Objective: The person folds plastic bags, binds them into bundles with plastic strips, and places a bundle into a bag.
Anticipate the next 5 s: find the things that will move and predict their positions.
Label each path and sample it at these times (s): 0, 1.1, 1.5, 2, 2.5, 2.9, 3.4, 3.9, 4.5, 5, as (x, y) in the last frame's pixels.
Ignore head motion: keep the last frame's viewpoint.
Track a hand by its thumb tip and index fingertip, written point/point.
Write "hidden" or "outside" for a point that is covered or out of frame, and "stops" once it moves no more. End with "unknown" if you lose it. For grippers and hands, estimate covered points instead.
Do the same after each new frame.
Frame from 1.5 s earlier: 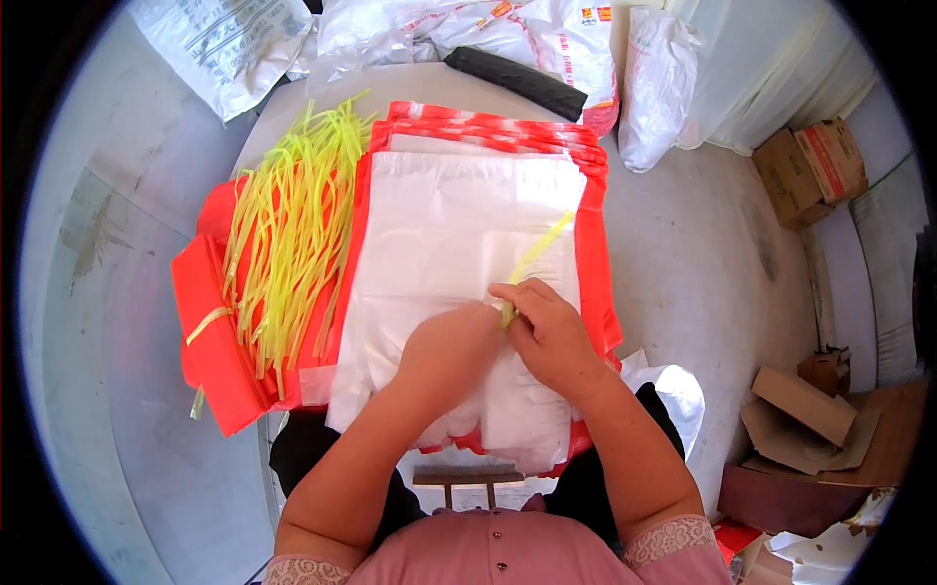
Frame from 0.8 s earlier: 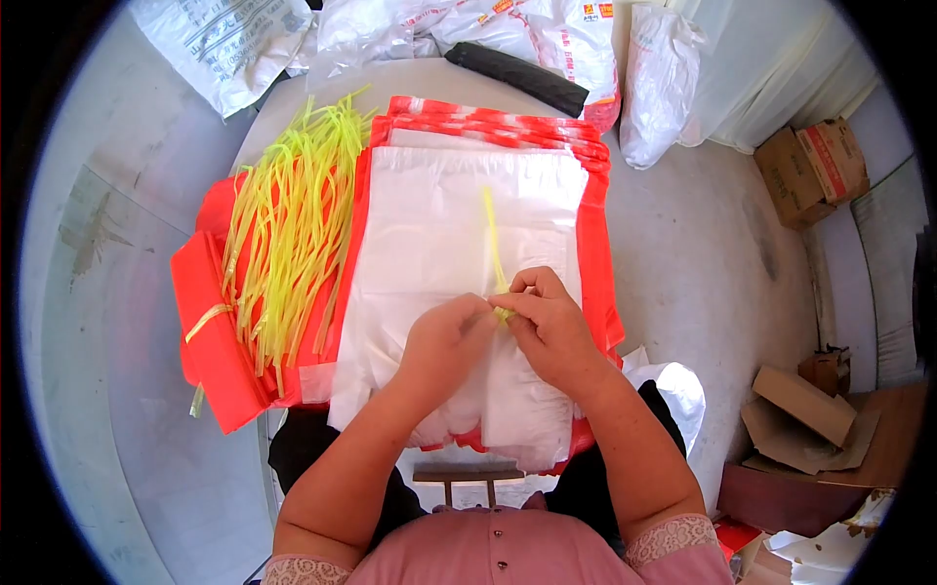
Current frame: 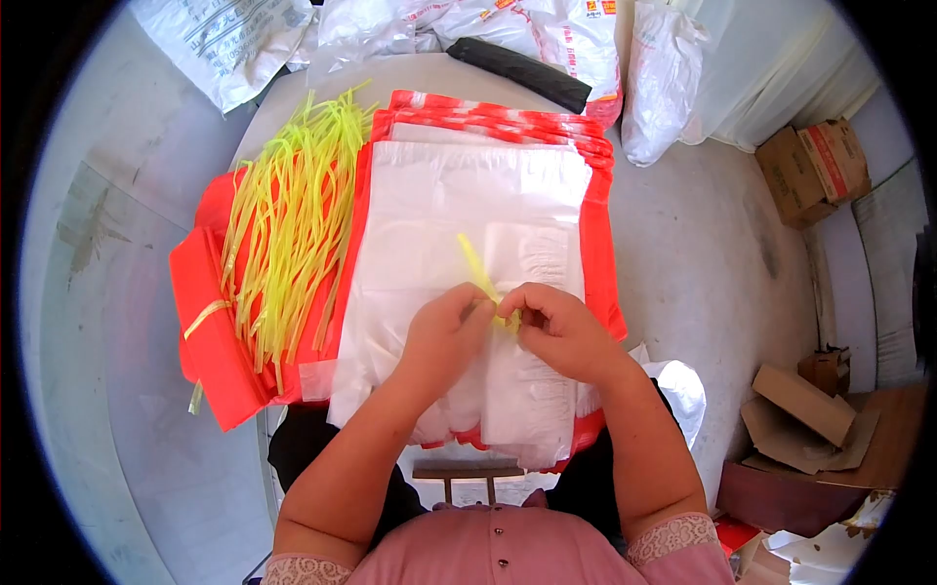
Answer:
bundle of white plastic bags: (527, 351) (533, 336) (531, 337) (489, 336) (506, 338) (531, 318) (531, 317) (528, 317) (565, 306) (665, 279)
yellow plastic strip: (496, 303) (513, 315) (513, 315) (499, 319) (504, 314) (524, 294) (521, 293) (518, 296) (554, 268) (666, 245)
left hand: (485, 308)/(485, 314) (475, 310)/(469, 299) (483, 350)/(478, 327) (472, 329)/(487, 320) (488, 337)/(481, 307) (505, 348)/(477, 286) (506, 344)/(478, 288) (503, 342)/(480, 290) (514, 369)/(499, 286) (517, 386)/(530, 323)
right hand: (519, 332)/(502, 314) (578, 325)/(580, 284) (573, 326)/(575, 280) (578, 317)/(562, 265) (539, 335)/(522, 299) (553, 324)/(542, 283) (542, 330)/(541, 275) (531, 332)/(543, 275) (571, 327)/(587, 261) (671, 294)/(692, 251)

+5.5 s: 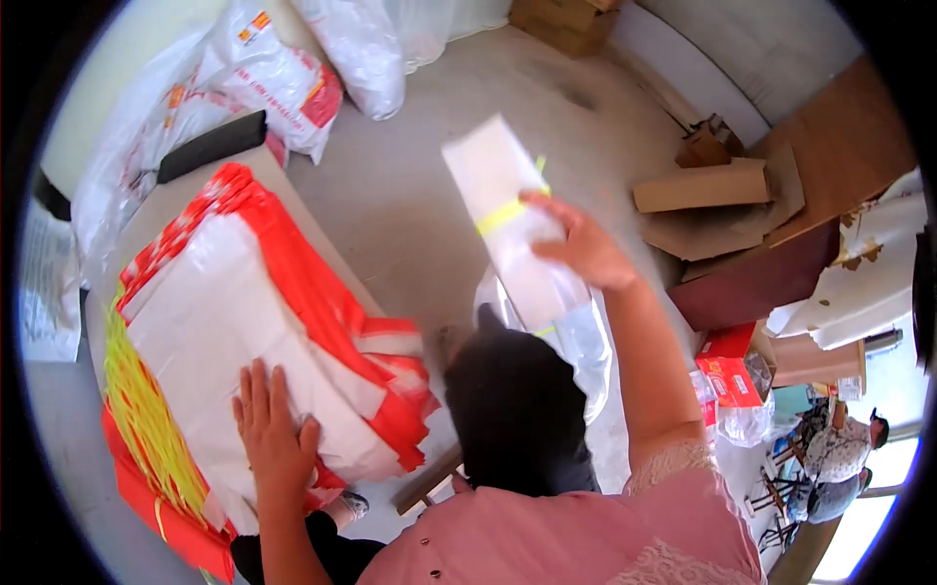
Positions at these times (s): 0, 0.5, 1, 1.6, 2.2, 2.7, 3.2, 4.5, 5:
bundle of white plastic bags: (512, 227) (547, 331) (541, 336) (543, 335) (543, 333) (543, 333) hidden hidden hidden
yellow plastic strip: (504, 215) (544, 329) (538, 336) (540, 334) (540, 333) (540, 333) hidden hidden hidden
bundle of white plastic bags: (242, 344) (242, 344) (242, 344) (242, 344) (242, 344) (242, 344) (242, 344) (247, 361) (256, 368)
left hand: (306, 422)/(275, 371) (309, 412)/(273, 369) (309, 413)/(270, 371) (312, 409)/(273, 368) (312, 409)/(272, 368) (305, 420)/(274, 370) (191, 454)/(187, 433) (204, 464)/(202, 461) (213, 457)/(207, 460)
right hand: (538, 247)/(524, 199) (555, 373)/(543, 347) (522, 378)/(530, 363) (520, 382)/(516, 373) (521, 383)/(519, 378) (522, 370)/(519, 363) (492, 247)/(485, 236) (231, 424)/(235, 412) (249, 416)/(241, 395)

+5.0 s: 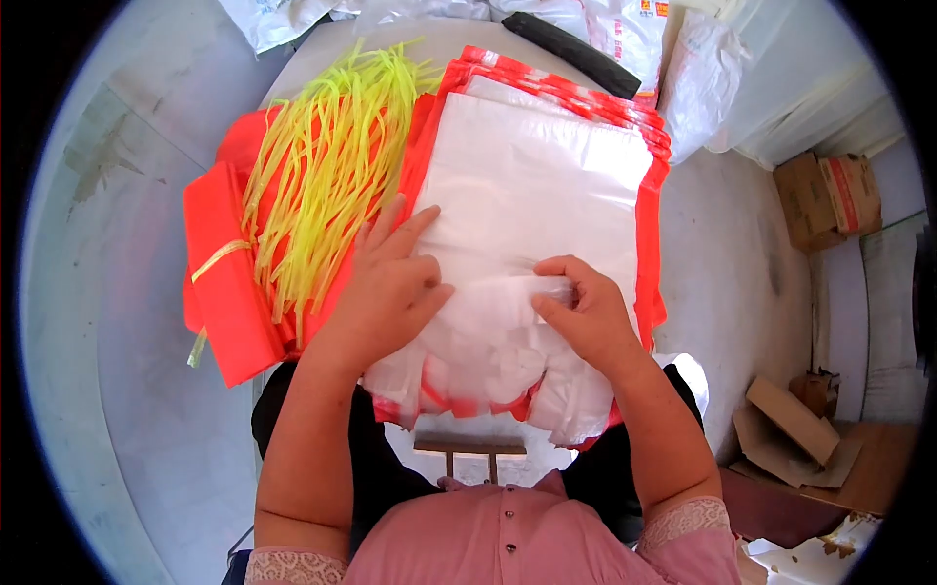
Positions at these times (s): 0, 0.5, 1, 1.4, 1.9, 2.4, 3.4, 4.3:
left hand: (437, 292)/(425, 287) (495, 351)/(515, 328) (489, 353)/(516, 334) (511, 342)/(524, 326) (520, 319)/(517, 317) (509, 337)/(521, 328) (498, 365)/(514, 352) (509, 326)/(510, 311)
right hand: (538, 302)/(538, 277) (546, 314)/(544, 296) (546, 376)/(534, 367) (599, 316)/(595, 300) (653, 306)/(646, 274) (643, 413)/(610, 393) (544, 307)/(529, 281) (551, 350)/(544, 335)

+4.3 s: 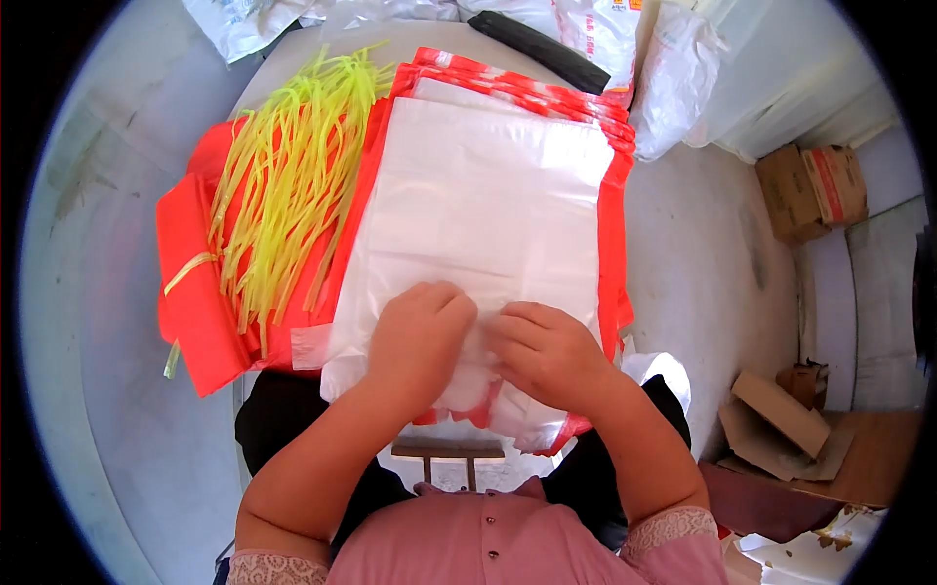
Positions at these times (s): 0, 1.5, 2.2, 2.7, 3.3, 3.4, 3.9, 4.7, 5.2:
bundle of white plastic bags: (480, 260) (474, 275) (478, 271) (484, 268) (497, 280) (497, 275) (493, 265) stops
left hand: (461, 332)/(460, 318) (405, 316)/(395, 303) (424, 317)/(427, 284) (391, 331)/(418, 284) (384, 285)/(383, 276) (387, 261)/(383, 259) (393, 254)/(371, 209) (452, 312)/(475, 264) (450, 296)/(466, 260)
right hand: (503, 357)/(493, 342) (528, 290)/(530, 285) (500, 346)/(494, 308) (573, 329)/(544, 288) (601, 281)/(601, 263) (595, 258)/(599, 245) (590, 244)/(598, 231) (538, 301)/(519, 263) (555, 287)/(540, 256)

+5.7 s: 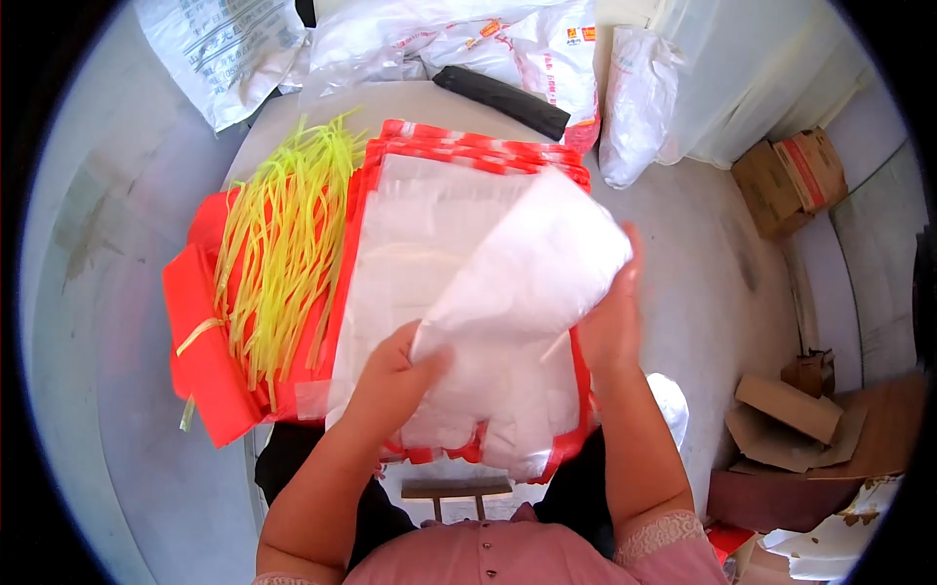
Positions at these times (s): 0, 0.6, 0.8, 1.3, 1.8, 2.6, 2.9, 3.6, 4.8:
bundle of white plastic bags: (520, 278) (506, 329) (505, 332) (509, 334) (508, 340) (495, 336) stops
left hand: (450, 355)/(451, 329) (465, 390)/(459, 329) (475, 386)/(476, 334) (483, 390)/(480, 327) (486, 392)/(483, 329) (511, 424)/(530, 377) (508, 426)/(529, 379) (504, 427)/(531, 387) (305, 331)/(298, 337)
right hand: (626, 258)/(612, 223) (561, 281)/(573, 240) (556, 290)/(565, 250) (556, 292)/(562, 250) (532, 314)/(534, 261) (515, 301)/(503, 272) (530, 314)/(541, 274) (503, 332)/(534, 257) (506, 324)/(524, 253)

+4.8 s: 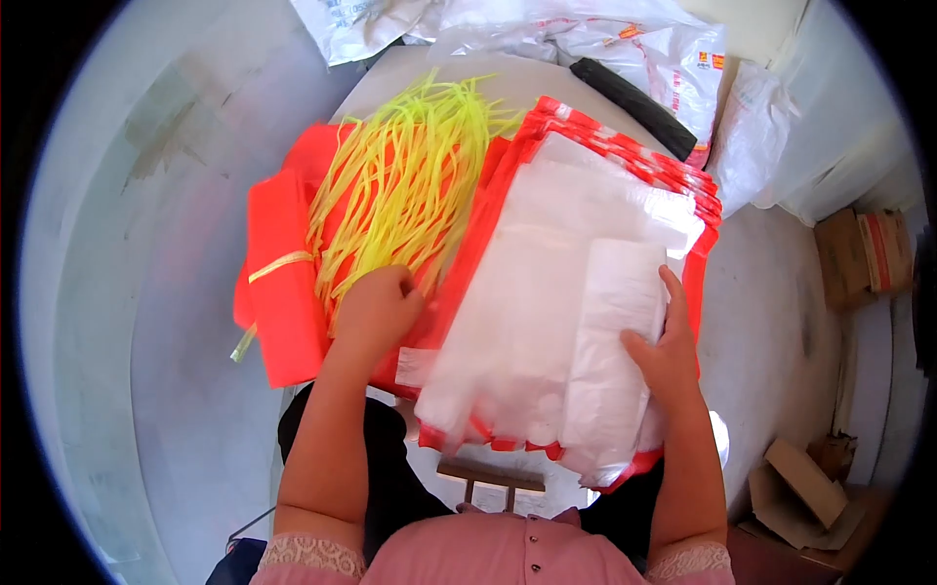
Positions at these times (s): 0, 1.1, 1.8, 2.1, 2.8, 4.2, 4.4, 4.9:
bundle of white plastic bags: (615, 348) (650, 342) (632, 352) (633, 350) (638, 353) stops
yellow plastic strip: hidden (589, 289) (587, 317) (600, 329) (619, 315) (608, 327) (606, 322) (623, 335)
left hand: (415, 289)/(403, 293) (605, 383)/(604, 331) (600, 383)/(618, 332) (599, 382)/(616, 332) (601, 386)/(608, 338) (600, 347)/(617, 326) (598, 334)/(602, 319) (613, 336)/(608, 330)
right hand: (630, 333)/(662, 269) (666, 342)/(701, 296) (693, 362)/(695, 348) (720, 366)/(712, 375) (651, 337)/(620, 330) (606, 346)/(601, 335) (616, 340)/(615, 323) (637, 343)/(635, 329)

